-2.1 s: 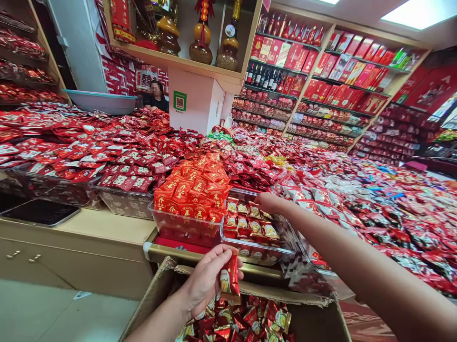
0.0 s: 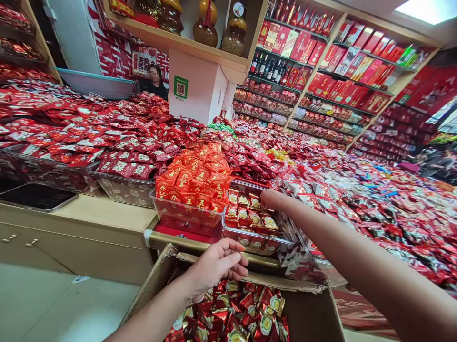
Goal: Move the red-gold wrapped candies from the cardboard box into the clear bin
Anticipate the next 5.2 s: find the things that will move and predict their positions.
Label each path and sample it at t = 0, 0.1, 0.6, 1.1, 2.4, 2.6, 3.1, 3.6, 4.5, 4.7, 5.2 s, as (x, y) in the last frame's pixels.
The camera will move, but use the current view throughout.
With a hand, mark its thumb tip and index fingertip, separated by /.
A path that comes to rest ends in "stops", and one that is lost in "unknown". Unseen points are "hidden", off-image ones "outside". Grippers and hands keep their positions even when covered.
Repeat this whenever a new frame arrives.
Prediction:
red-gold wrapped candy: hidden hidden hidden hidden (256, 255) (255, 252) (243, 190) (240, 196) (248, 198) (248, 198) hidden
red-gold wrapped candy: hidden hidden hidden hidden (244, 293) (243, 290) (239, 281) (239, 283) (245, 244) (248, 252) (239, 193)
left hand: (243, 254)/(243, 251) (243, 254)/(243, 252) (246, 254)/(244, 253) (247, 254)/(247, 252) (253, 260)/(255, 273) (253, 259)/(256, 273) (244, 253)/(246, 260) (247, 259)/(247, 267) (241, 245)/(238, 238) (242, 245)/(238, 236) (239, 249)/(239, 240)

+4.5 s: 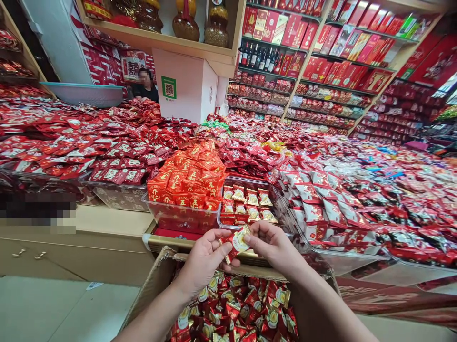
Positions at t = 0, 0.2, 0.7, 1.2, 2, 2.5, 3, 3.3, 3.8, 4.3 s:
red-gold wrapped candy: (237, 242) (241, 251) (234, 190) (229, 193) stops
red-gold wrapped candy: hidden hidden hidden hidden hidden hidden hidden (251, 298) (248, 263) (259, 218)
red-gold wrapped candy: hidden hidden hidden hidden hidden hidden hidden hidden (239, 281) (239, 271)
left hand: (235, 243)/(233, 236) (235, 243)/(233, 234) (233, 247)/(234, 238) (235, 254)/(239, 247) (238, 257)/(241, 253) (238, 253)/(240, 250) (241, 258)/(244, 253) (253, 295)/(258, 261) (243, 258)/(243, 240) (239, 252)/(236, 236)
right hand: (246, 237)/(247, 235) (250, 248)/(245, 239) (236, 188)/(234, 187) (234, 198)/(229, 196) (239, 199)/(233, 195) (238, 335)/(234, 335) unknown

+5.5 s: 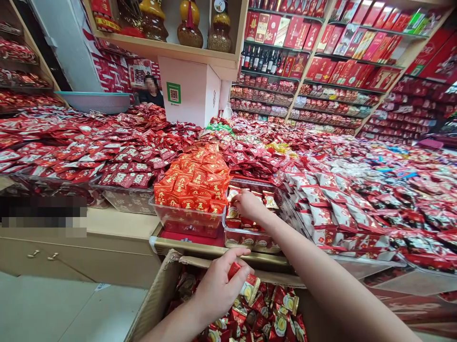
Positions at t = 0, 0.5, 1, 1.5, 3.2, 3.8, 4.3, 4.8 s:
red-gold wrapped candy: (245, 281) (241, 265) (241, 257) (236, 255) (245, 213) stops
left hand: (248, 266)/(249, 253) (239, 257)/(241, 239) (241, 252)/(230, 229) (238, 249)/(236, 232) (241, 253)/(244, 249) (244, 253)/(245, 254) (248, 266)/(250, 255) (248, 270)/(246, 248)
right hand: (236, 202)/(233, 202) (242, 204)/(239, 204) (248, 251)/(248, 247) (251, 273)/(240, 265) (246, 215)/(250, 222) unknown

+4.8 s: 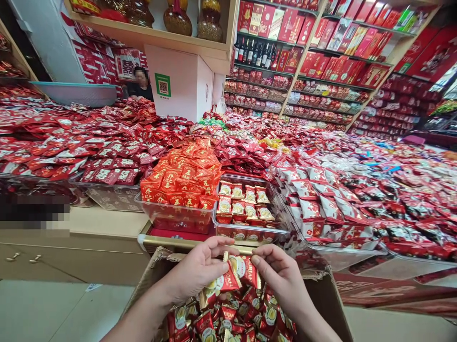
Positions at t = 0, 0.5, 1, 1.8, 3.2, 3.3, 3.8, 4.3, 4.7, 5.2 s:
red-gold wrapped candy: (247, 270) (244, 273) (260, 202) (254, 197) hidden hidden hidden hidden hidden hidden
red-gold wrapped candy: (226, 276) (229, 288) (229, 274) (230, 282) (253, 217) (260, 207) (263, 210) (265, 212) stops
left hand: (236, 266)/(235, 244) (242, 269)/(240, 265) (235, 253)/(232, 251) (235, 260)/(235, 259) (226, 244)/(223, 230) (225, 246)/(224, 232) (227, 254)/(230, 242) (229, 256)/(232, 247) (239, 270)/(241, 266) (241, 270)/(244, 268)
right hand: (255, 259)/(254, 258) (249, 265)/(247, 259) (267, 198)/(264, 195) (255, 200)/(254, 202) (254, 236)/(253, 239) (263, 216)/(263, 221) (273, 212)/(271, 218) (271, 213)/(269, 218) (256, 334)/(242, 331) outside

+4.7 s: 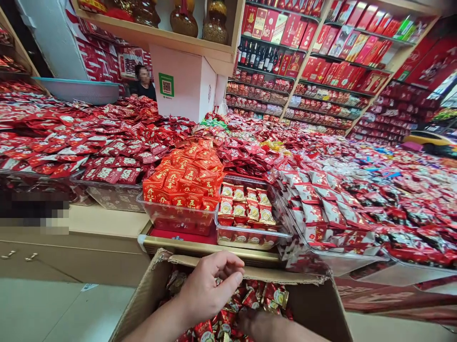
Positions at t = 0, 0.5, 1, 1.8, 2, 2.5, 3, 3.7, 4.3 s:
red-gold wrapped candy: hidden hidden (246, 301) (249, 275) (259, 255) (232, 211) (226, 209) stops
red-gold wrapped candy: hidden hidden (238, 341) (235, 299) (236, 295) (236, 292) (234, 294) (242, 268) (254, 216)
left hand: (242, 274)/(244, 270) (244, 273)/(246, 272) (251, 328)/(266, 280) (257, 283)/(254, 278) (252, 274)/(249, 266) (250, 279)/(246, 271) (243, 279)/(247, 271) (233, 255)/(231, 238) (225, 248)/(225, 234)
right hand: (256, 340)/(241, 336) outside (259, 326)/(266, 321) (257, 294)/(256, 288) (265, 264)/(263, 254) (237, 214)/(231, 215) (231, 222)/(227, 220) (251, 258)/(253, 259) (252, 224)/(252, 225)

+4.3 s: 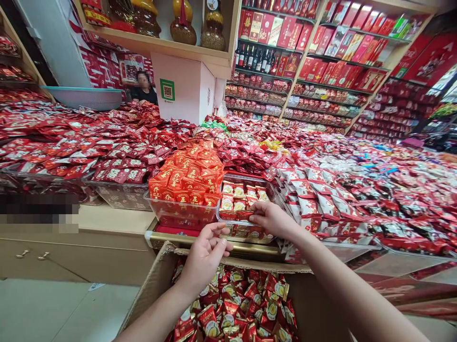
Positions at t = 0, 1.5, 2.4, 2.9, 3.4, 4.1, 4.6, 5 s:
red-gold wrapped candy: hidden hidden (247, 274) (244, 265) (247, 258) (253, 261) (253, 265) (252, 258)
red-gold wrapped candy: hidden hidden (226, 259) (227, 278) (229, 279) (236, 286) (233, 293) (236, 287)
left hand: (226, 238)/(226, 226) (230, 247)/(230, 240) (233, 263)/(239, 254) (241, 264)/(239, 268) (240, 259)/(234, 273) (249, 264)/(240, 276) (249, 263)/(239, 276) (244, 253)/(232, 271)
right hand: (251, 217)/(251, 219) (238, 339)/outside (253, 280)/(251, 252) unknown

